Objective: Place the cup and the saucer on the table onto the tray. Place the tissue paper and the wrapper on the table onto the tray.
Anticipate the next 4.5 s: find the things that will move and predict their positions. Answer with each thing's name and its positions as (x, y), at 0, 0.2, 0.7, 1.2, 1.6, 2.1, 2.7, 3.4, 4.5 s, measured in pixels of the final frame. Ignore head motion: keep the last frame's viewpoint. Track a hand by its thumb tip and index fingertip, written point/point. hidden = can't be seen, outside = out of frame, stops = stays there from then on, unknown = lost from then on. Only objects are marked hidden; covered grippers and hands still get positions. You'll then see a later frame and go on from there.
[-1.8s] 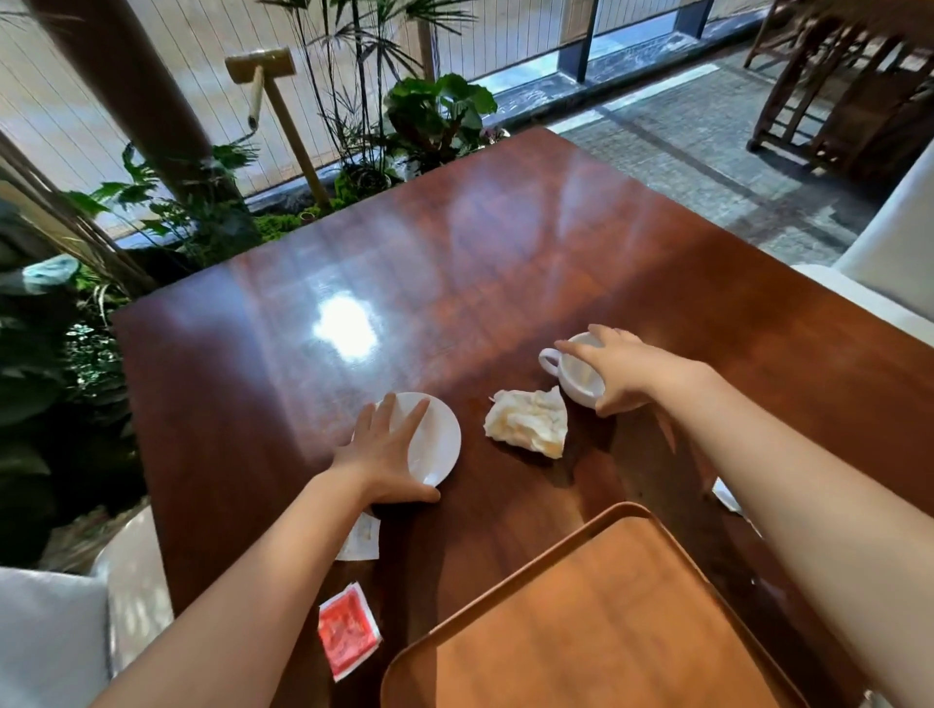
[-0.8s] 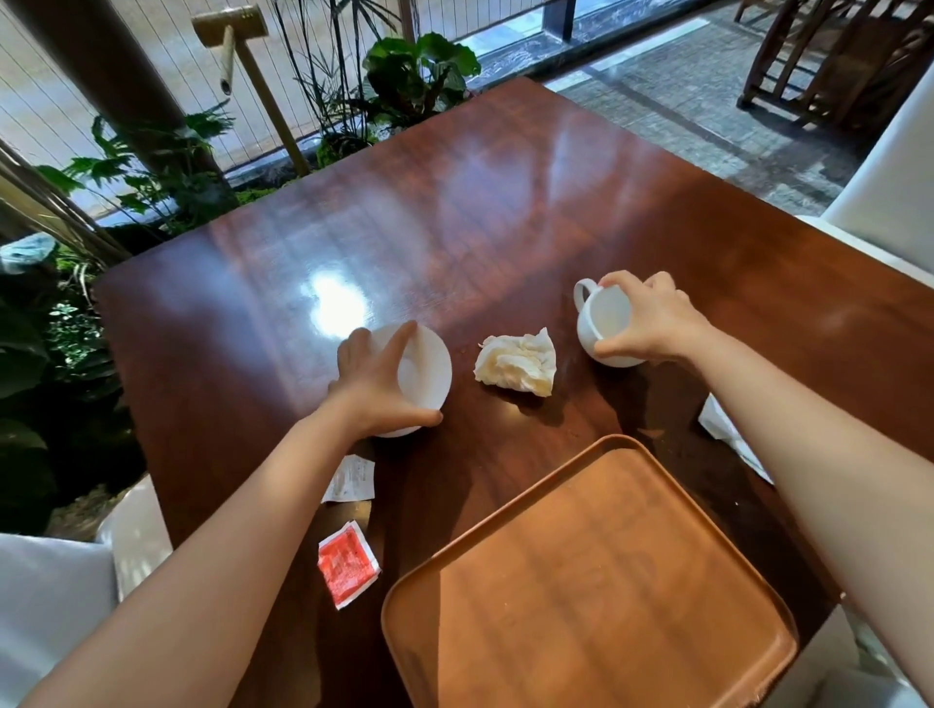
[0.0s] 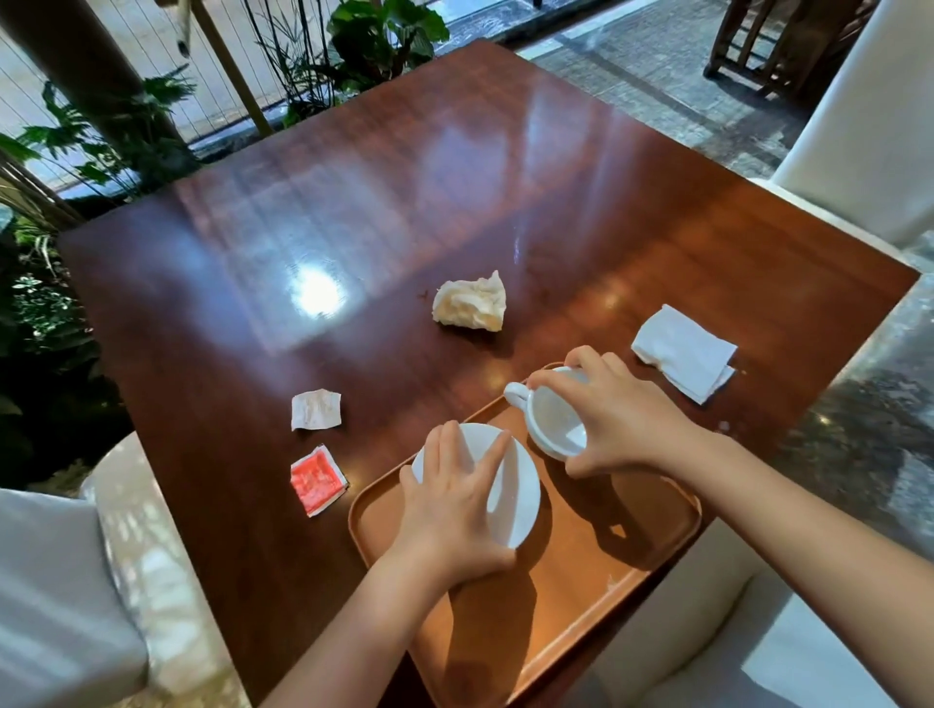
crumpled stained tissue: (470, 302) (470, 302) (470, 302) (470, 302) (470, 302) (486, 316) (502, 373) (578, 536) hidden
folded white tissue: (683, 353) (683, 353) (683, 353) (683, 353) (683, 353) (663, 337) (673, 401) (602, 463) (624, 482)
left hand: (517, 541)/(508, 425) (514, 546)/(502, 431) (499, 532)/(488, 422) (496, 535)/(483, 421) (489, 359)/(479, 315) (480, 321)/(488, 299) (501, 408)/(503, 371) (581, 561)/(578, 511) (329, 506)/(323, 461)
right hand: (562, 463)/(530, 378) (563, 464)/(527, 380) (553, 449)/(521, 368) (551, 452)/(516, 369) (625, 348)/(621, 297) (669, 357)/(651, 336) (687, 419)/(672, 395) (609, 508)/(608, 481) (357, 437)/(333, 418)

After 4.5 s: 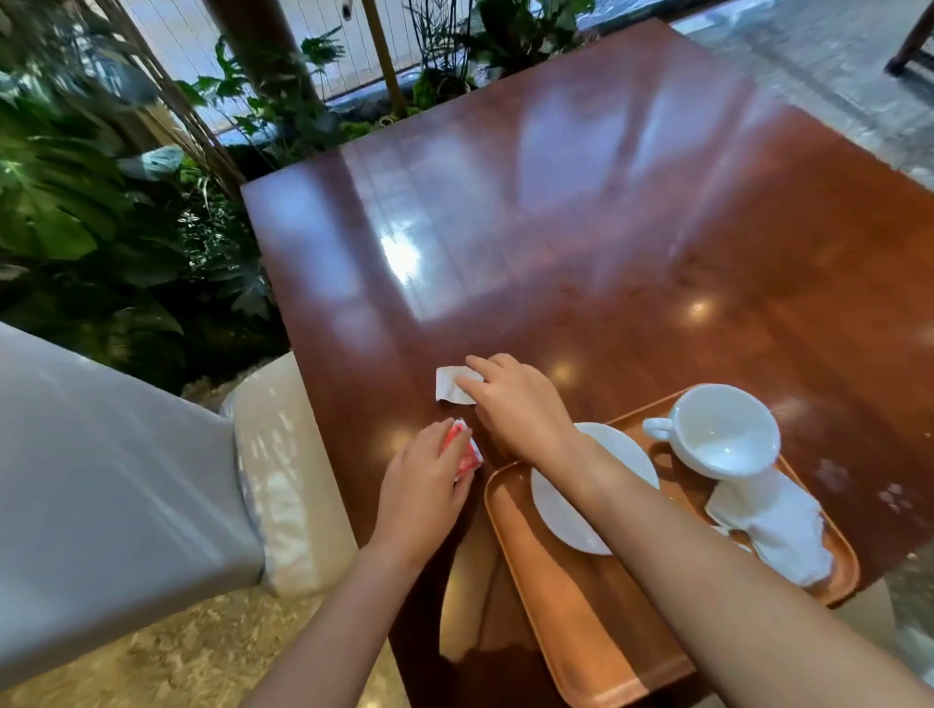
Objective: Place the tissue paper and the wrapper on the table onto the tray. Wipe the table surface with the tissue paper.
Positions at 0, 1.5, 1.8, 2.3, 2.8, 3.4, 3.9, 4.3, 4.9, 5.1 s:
folded white tissue: (773, 524) (773, 524) (773, 524) (773, 524) (773, 524) (773, 524) (773, 524) (647, 399) outside (917, 457)
red wrapper packet: (460, 448) (556, 598) (551, 590) (465, 423) stops
white printed wrapper: (458, 384) (619, 617) (619, 624) (515, 453) stops
orange-brown tray: (664, 537) (664, 537) (664, 537) (657, 545) (593, 466) (565, 403) stops
left hand: (466, 477)/(464, 435) (584, 661)/(573, 608) (610, 706)/(602, 650) outside (522, 585)/(509, 590) (473, 501)/(470, 495) (624, 545)/(629, 503) (690, 582)/(698, 519) stops
right hand: (502, 420)/(479, 397) (643, 669)/(641, 641) (646, 669)/(641, 641) (793, 627)/(776, 619) (694, 534)/(679, 546) (625, 481)/(628, 483) (686, 456)/(680, 428) (662, 438)/(651, 404) outside outside/(916, 427)

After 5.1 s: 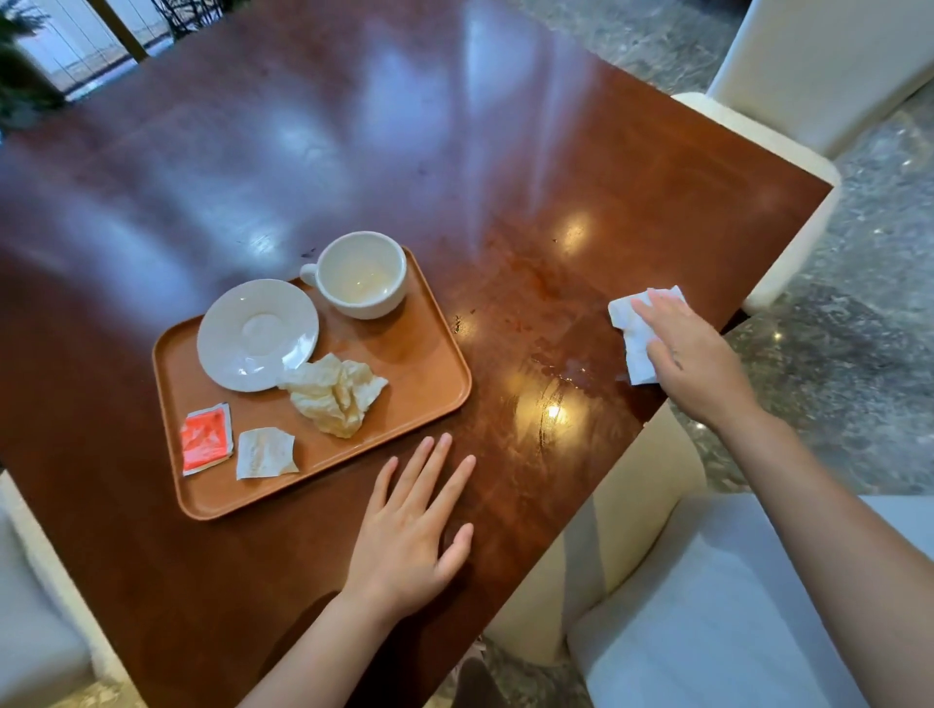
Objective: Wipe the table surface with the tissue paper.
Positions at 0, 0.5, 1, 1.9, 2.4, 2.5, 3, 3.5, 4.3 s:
folded white tissue: (647, 331) (594, 333) (561, 446) (563, 443) (547, 449) (536, 464) (518, 524) (538, 487) (510, 585)
right hand: (652, 338)/(634, 305) (561, 375)/(558, 324) (573, 491)/(515, 443) (545, 470)/(537, 414) (551, 466)/(540, 429) (542, 485)/(529, 443) (531, 546)/(507, 503) (559, 492)/(541, 452) (536, 594)/(506, 550)

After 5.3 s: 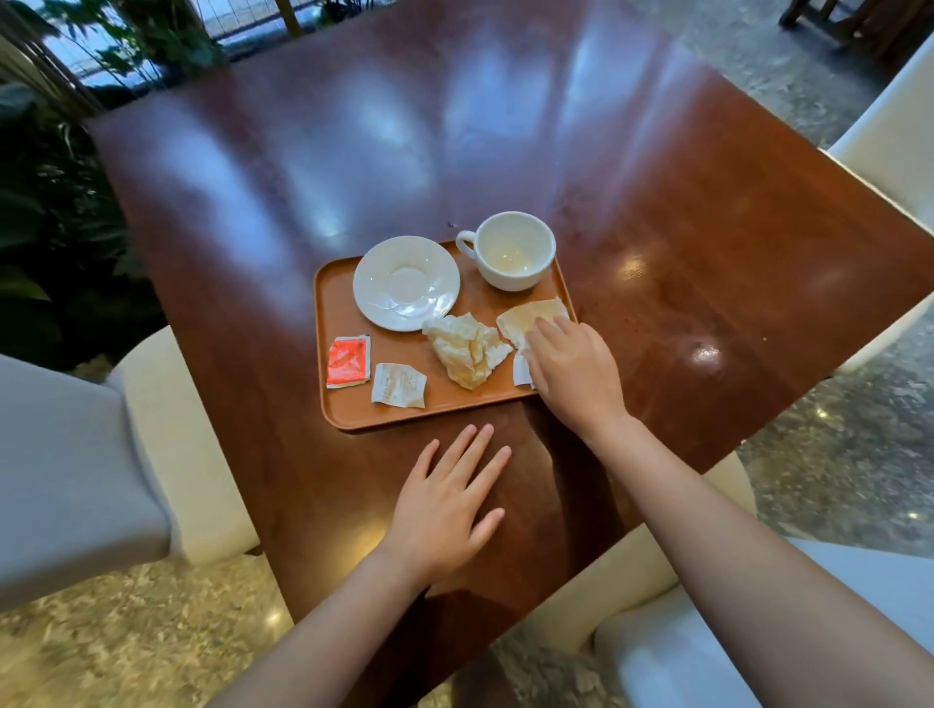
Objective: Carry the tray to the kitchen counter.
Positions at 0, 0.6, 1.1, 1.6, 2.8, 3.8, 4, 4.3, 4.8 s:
orange-brown tray: (450, 334) (450, 334) (453, 327) (448, 329) outside hidden hidden hidden hidden
left hand: (502, 506)/(502, 446) (338, 356)/(324, 313) (341, 335)/(324, 309) (328, 352)/(319, 334) outside unknown
right hand: (536, 353)/(538, 340) (558, 321)/(562, 276) (578, 308)/(570, 303) (573, 318)/(560, 304) (273, 377)/(220, 379) outside unknown

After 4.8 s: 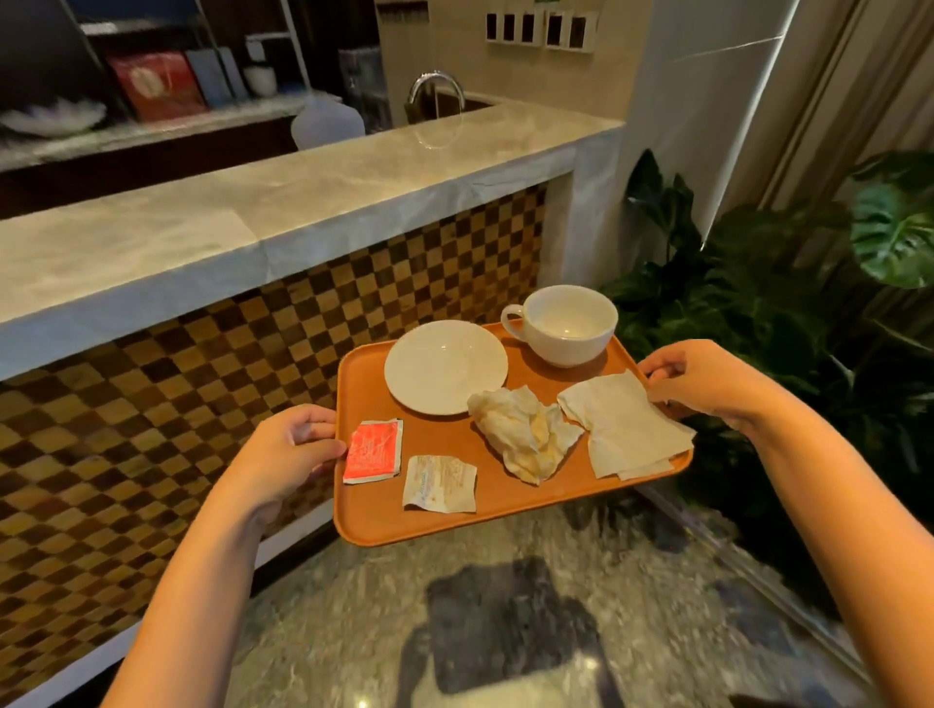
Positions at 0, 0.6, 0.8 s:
orange-brown tray: (505, 426) (498, 245) (485, 206)
left hand: (348, 434)/(355, 418) (399, 258)/(399, 250) (394, 218)/(396, 208)
right hand: (636, 380)/(626, 377) (583, 211)/(574, 208) (558, 178)/(550, 175)

